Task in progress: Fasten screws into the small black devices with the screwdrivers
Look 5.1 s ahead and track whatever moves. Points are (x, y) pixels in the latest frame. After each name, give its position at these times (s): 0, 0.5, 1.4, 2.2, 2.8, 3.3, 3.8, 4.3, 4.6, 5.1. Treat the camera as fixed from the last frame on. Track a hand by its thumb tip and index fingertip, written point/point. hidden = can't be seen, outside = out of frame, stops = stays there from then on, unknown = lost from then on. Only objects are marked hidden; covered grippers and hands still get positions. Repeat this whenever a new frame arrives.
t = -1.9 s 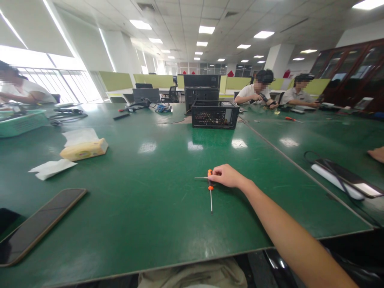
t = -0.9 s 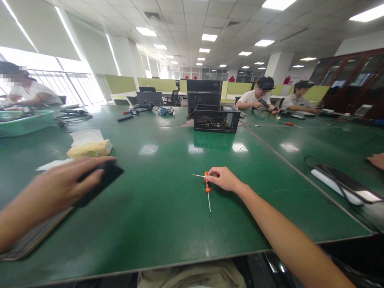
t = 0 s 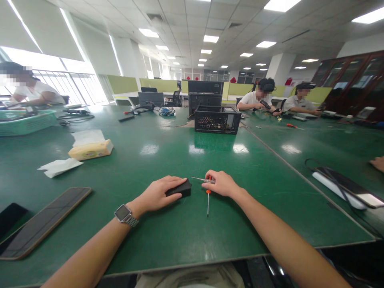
small black box device: (179, 189) (178, 185) (180, 187) (184, 187) (185, 187) (186, 187) (190, 186) stops
orange and black screwdriver: (208, 193) (208, 193) (208, 193) (216, 189) (220, 172) (215, 170) (193, 154) (188, 161) (187, 159) (176, 162)
clear slim tester screwdriver: (205, 180) (210, 180) (214, 184) (219, 188) stops
left hand: (181, 195)/(188, 180) (178, 189)/(180, 177) (181, 191)/(183, 179) (183, 190)/(191, 181) (186, 191)/(191, 183) (188, 191)/(191, 181) (194, 190)/(195, 183) stops
right hand: (204, 186)/(205, 181) (210, 186)/(209, 177) (208, 178)/(206, 172) (211, 174)/(216, 180) (227, 159)/(223, 165) (226, 157)/(222, 159) (204, 146)/(205, 145) (200, 151)/(201, 149) (199, 150)/(200, 148) (193, 152)/(191, 144)

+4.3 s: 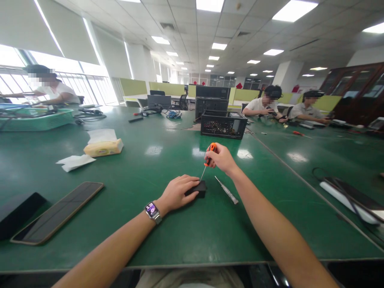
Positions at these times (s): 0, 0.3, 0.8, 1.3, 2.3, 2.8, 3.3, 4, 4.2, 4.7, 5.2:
orange and black screwdriver: (208, 161) (207, 160) (203, 161) (200, 161) (201, 161) (200, 160) (200, 161) (201, 161) (200, 161) (194, 166) (192, 165)
right hand: (207, 154)/(209, 152) (207, 153)/(208, 150) (201, 155)/(200, 146) (201, 153)/(196, 146) (201, 152)/(197, 144) (200, 152)/(197, 144) (199, 152)/(196, 144) (200, 150)/(197, 145) (201, 151)/(196, 144) (197, 155)/(191, 148) (195, 155)/(189, 149)

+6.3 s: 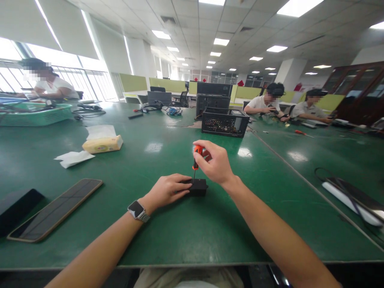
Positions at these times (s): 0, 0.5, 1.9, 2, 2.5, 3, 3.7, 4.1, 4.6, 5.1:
left hand: (187, 191)/(192, 187) (187, 191)/(190, 191) (190, 190)/(191, 188) stops
right hand: (197, 155)/(192, 146) (197, 155)/(192, 147) (192, 156)/(185, 150) (193, 155)/(186, 148) (190, 156)/(187, 152) (187, 155)/(186, 151) (190, 152)/(188, 149) (190, 154)/(187, 151) (187, 160)/(184, 160) (184, 159)/(185, 159)

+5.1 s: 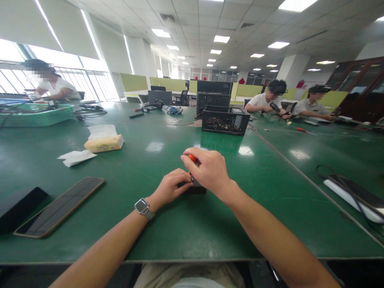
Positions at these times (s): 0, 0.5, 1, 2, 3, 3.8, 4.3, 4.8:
orange and black screwdriver: (192, 162) (192, 166) (195, 164) (214, 182) hidden (219, 181) stops
clear slim tester screwdriver: hidden hidden hidden (236, 198) (225, 187) (220, 173) (209, 184) (210, 177)
right hand: (183, 157)/(184, 157) (188, 157)/(184, 156) (192, 154)/(190, 151) (210, 187)/(206, 184) (219, 179)/(219, 179) (213, 168)/(211, 169) (202, 187)/(206, 194) (209, 181)/(209, 183)

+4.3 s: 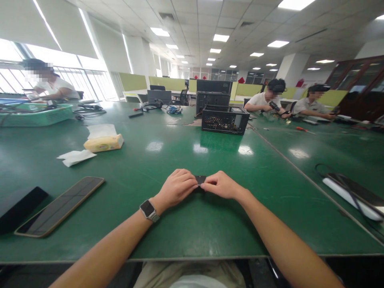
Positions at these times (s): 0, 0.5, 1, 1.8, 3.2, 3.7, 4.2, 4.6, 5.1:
clear slim tester screwdriver: (209, 183) (210, 176) (209, 172) (221, 169) (223, 169) (223, 169) (223, 169) (221, 169) (221, 172)
left hand: (195, 186)/(197, 186) (193, 180)/(194, 176) (188, 174)/(188, 178) (195, 188)/(201, 176) (204, 187)/(206, 180) stops
right hand: (202, 186)/(206, 193) (209, 180)/(209, 182) (213, 176)/(208, 171) (217, 163)/(220, 170) (218, 162)/(221, 171) (217, 162)/(220, 172) (217, 162)/(220, 171) (214, 164)/(219, 171) (213, 167)/(218, 177)

